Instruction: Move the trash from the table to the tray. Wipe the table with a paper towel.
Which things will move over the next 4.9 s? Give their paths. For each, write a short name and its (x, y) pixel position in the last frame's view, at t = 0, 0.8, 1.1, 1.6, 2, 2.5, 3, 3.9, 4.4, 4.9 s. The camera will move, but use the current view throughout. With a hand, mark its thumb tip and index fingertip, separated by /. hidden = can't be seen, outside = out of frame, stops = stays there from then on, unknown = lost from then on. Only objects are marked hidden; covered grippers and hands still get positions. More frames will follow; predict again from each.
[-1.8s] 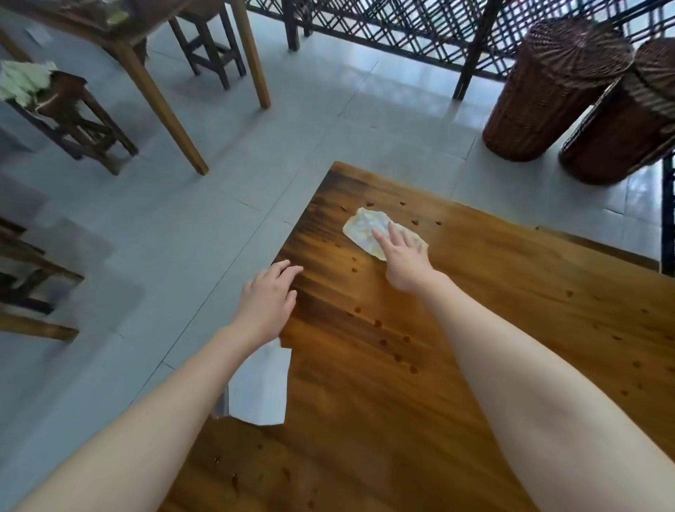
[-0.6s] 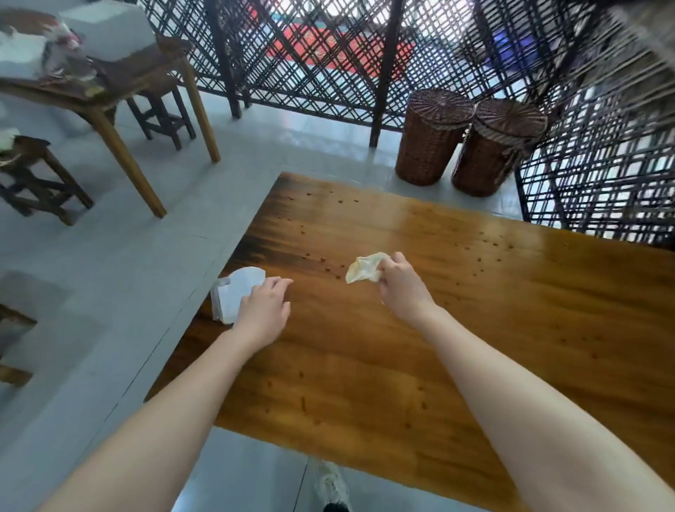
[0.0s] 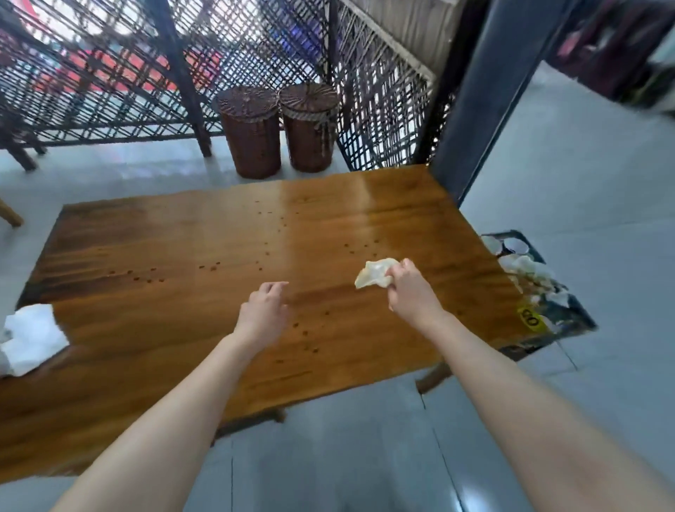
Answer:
stained crumpled tissue: (376, 273) (569, 281) (574, 264) (567, 252) (555, 266) (545, 240) hidden hidden hidden hidden
left hand: (283, 302)/(284, 281) (480, 266)/(478, 251) (495, 236)/(492, 225) (521, 229)/(518, 221) (525, 233)/(520, 226) (516, 217)/(508, 209) (463, 239)/(449, 226) (265, 396)/(235, 380) (126, 404)/(93, 392) (35, 414)/(9, 401)
right hand: (392, 283)/(386, 277) (589, 294)/(582, 288) (591, 275)/(585, 270) (582, 262)/(577, 258) (565, 276)/(559, 269) (561, 239)/(549, 233) (517, 218)/(500, 207) (325, 324)/(303, 302) (199, 303)/(172, 285) (109, 316)/(77, 301)

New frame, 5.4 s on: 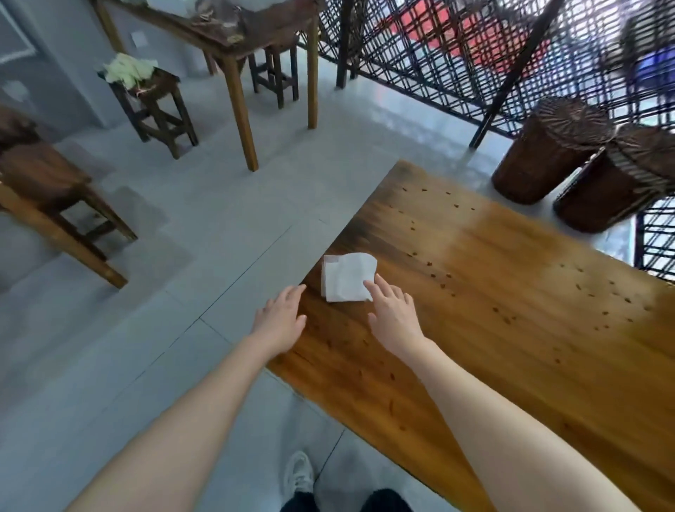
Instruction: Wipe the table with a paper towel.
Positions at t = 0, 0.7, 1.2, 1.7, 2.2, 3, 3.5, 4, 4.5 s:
white paper towel: (359, 274) (359, 274) (368, 266) (373, 260) (378, 243) (400, 309) (366, 316) (362, 321) (328, 332)
clear plastic pack of paper towels: (343, 279) (343, 279) (352, 283) (356, 280) (336, 271) (332, 267) stops
left hand: (304, 310)/(300, 281) (333, 298)/(323, 257) (345, 297)/(341, 262) (323, 272)/(326, 267) (307, 267)/(307, 257) (311, 275)/(312, 250) (295, 308)/(293, 286) (282, 348)/(283, 318) (278, 355)/(285, 319)
right hand: (370, 307)/(365, 275) (365, 291)/(358, 269) (374, 276)/(371, 270) (378, 268)/(378, 262) (402, 241)/(395, 237) (416, 284)/(405, 276) (367, 320)/(370, 316) (365, 330)/(360, 310) (329, 339)/(326, 330)

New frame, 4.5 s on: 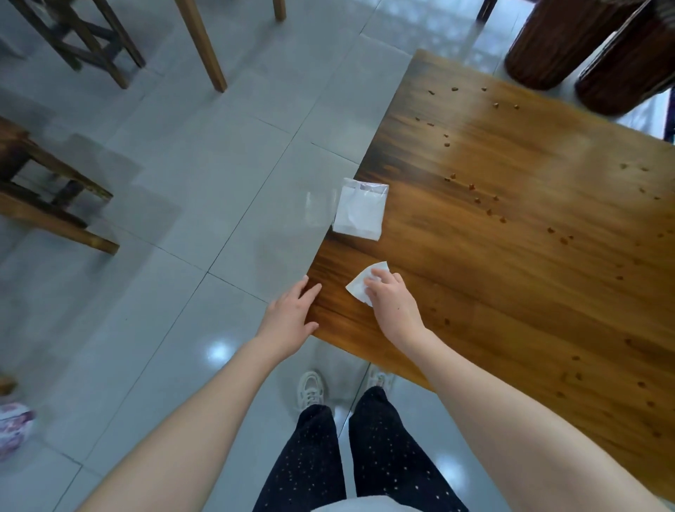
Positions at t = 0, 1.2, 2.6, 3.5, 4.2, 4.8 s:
white paper towel: (365, 283) (363, 294) (435, 338) (395, 340) (448, 358) (421, 334)
left hand: (318, 319)/(316, 278) (313, 314)/(318, 280) (315, 316)/(323, 283) (330, 317)/(341, 284) (358, 331)/(372, 295) (363, 320)/(373, 285)
right hand: (371, 293)/(364, 283) (359, 320)/(352, 301) (443, 349)/(436, 357) (403, 350)/(397, 341) (456, 376)/(439, 372) (431, 341)/(423, 345)

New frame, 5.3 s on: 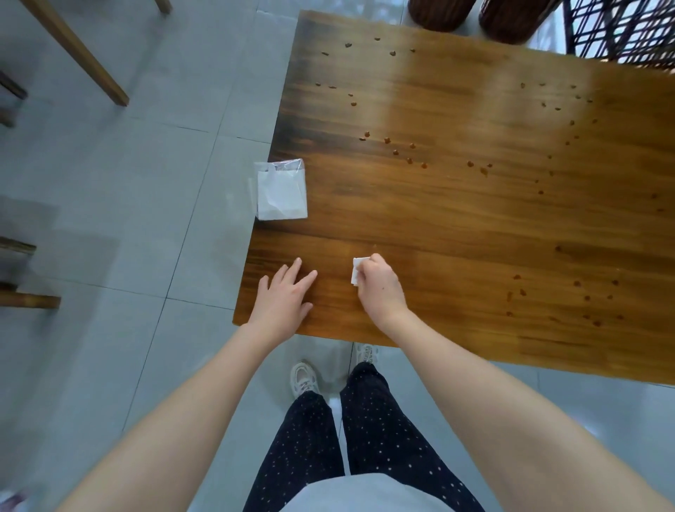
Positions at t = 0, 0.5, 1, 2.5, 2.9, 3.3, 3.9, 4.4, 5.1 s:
white paper towel: (359, 270) (379, 254) (447, 196) (375, 137) (369, 139) (364, 142) (381, 135) (379, 122) (331, 102)
left hand: (313, 299)/(314, 264) (335, 264)/(335, 231) (357, 221)/(357, 189) (323, 153)/(325, 128) (319, 149)/(319, 122) (319, 150)/(319, 123) (316, 147)/(315, 119) (302, 139)/(300, 111) (299, 127)/(300, 100)
right hand: (367, 272)/(361, 278) (389, 259)/(382, 259) (459, 198)/(451, 198) (380, 138)/(375, 138) (375, 139)/(376, 120) (374, 145)/(363, 131) (389, 133)/(384, 132) (386, 120)/(383, 120) (335, 98)/(333, 98)

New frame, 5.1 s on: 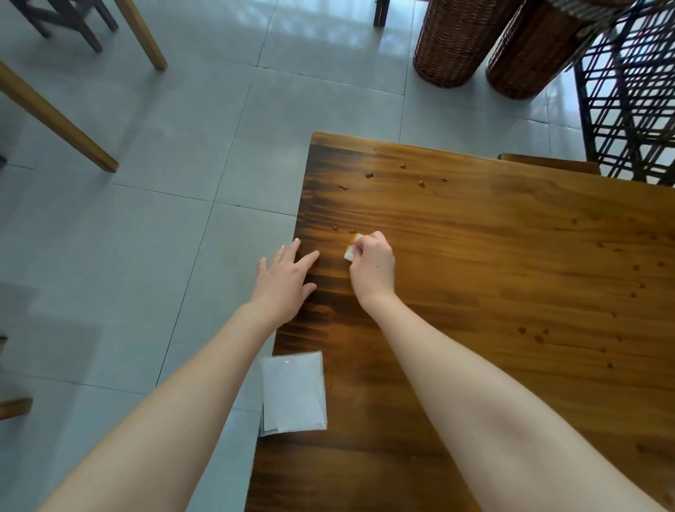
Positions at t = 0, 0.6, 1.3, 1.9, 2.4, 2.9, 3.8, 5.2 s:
white paper towel: (352, 248) (332, 228) (344, 190) (375, 170) (411, 172) (403, 164) (431, 169) (392, 177)
left hand: (314, 280)/(314, 244) (314, 283)/(317, 247) (309, 276)/(315, 246) (300, 259)/(308, 235) (349, 251)/(337, 205) (367, 252)/(357, 208) (367, 246)/(358, 210) (362, 243)/(357, 208)
right hand: (357, 247)/(354, 243) (339, 222)/(336, 221) (348, 184)/(344, 188) (380, 166)/(376, 167) (419, 170)/(412, 171) (418, 163)/(406, 164) (447, 176)/(434, 175) (403, 177)/(395, 175)

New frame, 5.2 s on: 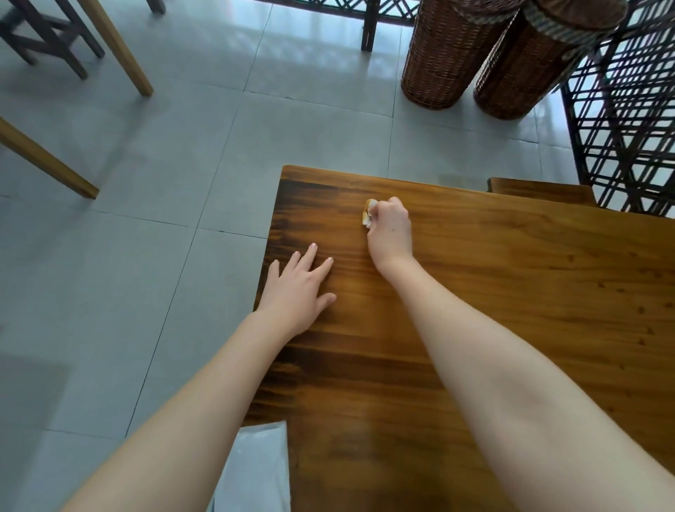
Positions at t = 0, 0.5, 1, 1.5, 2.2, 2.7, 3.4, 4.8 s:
white paper towel: (369, 213) (343, 244) (398, 322) (517, 386) (542, 392) (515, 406) (539, 446) (535, 428)
left hand: (337, 289)/(331, 249) (317, 307)/(312, 272) (376, 354)/(375, 314) (437, 414)/(438, 369) (473, 451)/(469, 403) (498, 468)/(490, 417) outside/(495, 464) outside/(482, 471)
right hand: (381, 214)/(373, 211) (348, 249)/(343, 245) (410, 326)/(397, 323) (530, 393)/(517, 386) (557, 404)/(539, 393) (531, 414)/(511, 404) (556, 451)/(536, 448) (558, 436)/(537, 430)

